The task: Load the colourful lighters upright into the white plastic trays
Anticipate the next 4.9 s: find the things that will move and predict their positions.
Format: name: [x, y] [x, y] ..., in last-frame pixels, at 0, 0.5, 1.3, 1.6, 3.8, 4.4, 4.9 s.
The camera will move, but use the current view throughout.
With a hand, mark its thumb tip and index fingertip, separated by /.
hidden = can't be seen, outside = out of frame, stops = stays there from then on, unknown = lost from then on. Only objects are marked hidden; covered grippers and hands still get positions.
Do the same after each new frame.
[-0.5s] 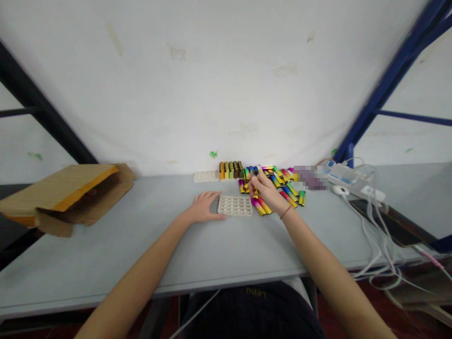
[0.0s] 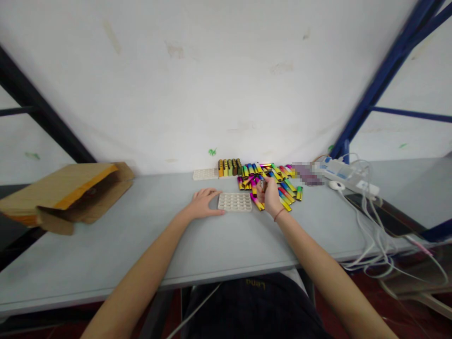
silver and yellow lighter: [262, 188] [248, 187] [226, 185] [224, 191] [220, 190] stops
magenta and yellow lighter: [257, 202] [257, 202] hidden hidden hidden hidden [244, 184]

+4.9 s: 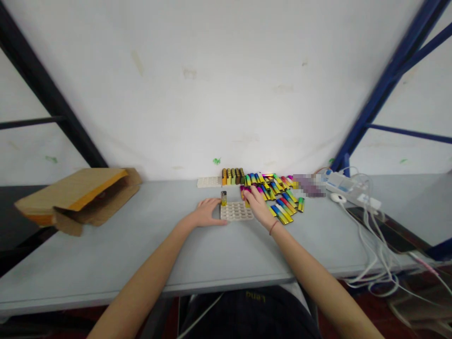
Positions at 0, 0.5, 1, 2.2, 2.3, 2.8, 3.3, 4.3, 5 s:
white plastic lighter tray: [237, 211] [232, 213] [232, 213] [219, 212] [219, 212] [214, 212] stops
magenta and yellow lighter: [246, 193] [227, 203] [224, 203] [209, 203] stops
magenta and yellow lighter: hidden hidden hidden [239, 194] [238, 196] [238, 196] [217, 193] [228, 205] [228, 205]
left hand: [227, 224]/[224, 202] [227, 224]/[225, 202] [227, 224]/[224, 202] [212, 226]/[210, 202] [212, 227]/[210, 202] [206, 191]/[205, 185] [223, 192]/[223, 196] [236, 208]/[234, 212] [234, 208]/[233, 211]
right hand: [246, 191]/[244, 197] [229, 206]/[225, 202] [226, 203]/[221, 199] [239, 197]/[242, 200] [240, 197]/[242, 200] [241, 198]/[242, 202] [228, 192]/[226, 196] [230, 200]/[231, 198] [232, 202]/[231, 203]

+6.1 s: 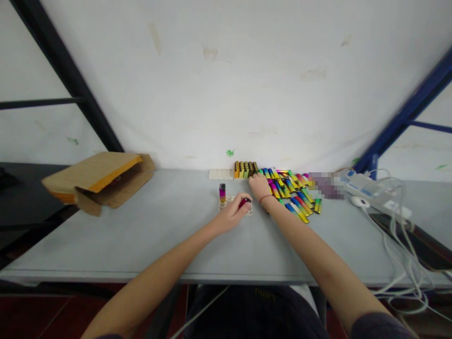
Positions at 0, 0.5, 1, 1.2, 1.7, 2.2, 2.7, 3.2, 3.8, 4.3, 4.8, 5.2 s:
white plastic lighter tray: [236, 205] [236, 205] [236, 205] [236, 205] [236, 205] [236, 205] [236, 205] [236, 205] [236, 205] [236, 205] [236, 205] [245, 208]
magenta and yellow lighter: [243, 202] [244, 206] [244, 205] [244, 206] [247, 205] [246, 207] [247, 206] [247, 204] [251, 192] [277, 187] [285, 191] [284, 191]
small metal lighter cap: [247, 183] [247, 183] [247, 183] [240, 183] [236, 208] [243, 216] [245, 216] [256, 211] hidden hidden hidden hidden
left hand: [250, 203]/[250, 202] [251, 206]/[252, 207] [250, 206]/[252, 206] [251, 206]/[253, 207] [253, 208]/[254, 206] [254, 211]/[255, 208] [256, 211]/[256, 208] [256, 206]/[256, 203] [252, 184]/[259, 185] [223, 175]/[222, 166] [220, 191]/[215, 186] [223, 214]/[217, 192]
right hand: [252, 181]/[251, 182] [252, 182]/[251, 184] [250, 184]/[249, 185] [243, 185]/[240, 183] [256, 197]/[252, 196] [256, 210]/[249, 208] [256, 209]/[252, 202] [260, 206]/[256, 199] [250, 196]/[251, 200] [280, 175]/[275, 188] [292, 175]/[286, 195] [290, 177]/[286, 194]

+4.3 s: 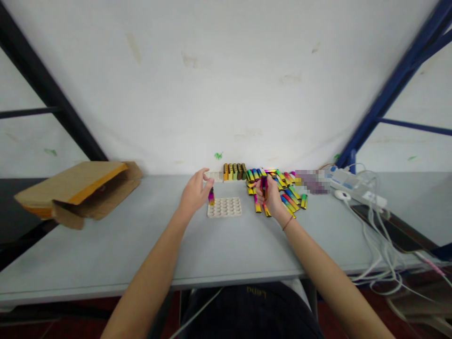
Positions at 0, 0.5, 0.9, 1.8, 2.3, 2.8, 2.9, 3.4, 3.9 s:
white plastic lighter tray: [225, 207] [225, 207] [225, 208] [229, 208] [230, 207] [235, 210] stops
magenta and yellow lighter: [264, 186] [273, 190] [272, 191] [265, 194] [260, 194] [237, 200] [233, 202] [226, 202] [224, 199]
left hand: [210, 178]/[209, 170] [210, 195]/[205, 190] [213, 217]/[208, 196] [219, 220]/[216, 199] [221, 219]/[217, 198] [230, 221]/[227, 199] [230, 222]/[227, 199] [229, 222]/[227, 201] [225, 220]/[222, 199]
right hand: [265, 175]/[261, 188] [277, 174]/[272, 194] [276, 176]/[273, 193] [272, 178]/[263, 197] [263, 183]/[257, 196] [235, 201]/[236, 201] [231, 203]/[231, 203] [227, 205]/[226, 201] [240, 195]/[243, 196]

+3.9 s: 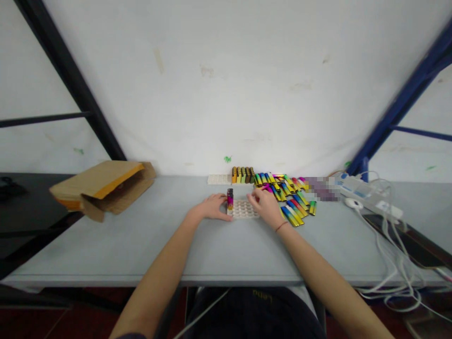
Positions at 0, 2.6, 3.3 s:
magenta and yellow lighter: hidden [264, 197] [237, 201]
right hand: [248, 197]/[250, 198] [263, 187]/[259, 194] [233, 206]/[233, 202]

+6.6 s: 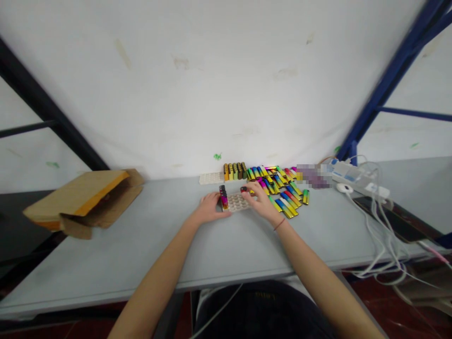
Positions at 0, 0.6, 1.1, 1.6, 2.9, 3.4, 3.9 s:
red and yellow lighter: [246, 190] [226, 206] stops
green and yellow lighter: [275, 204] [275, 204] [268, 198] [262, 193] hidden hidden hidden
right hand: [243, 192]/[241, 189] [226, 207]/[225, 202] [268, 197]/[274, 195] [256, 198]/[260, 199] unknown

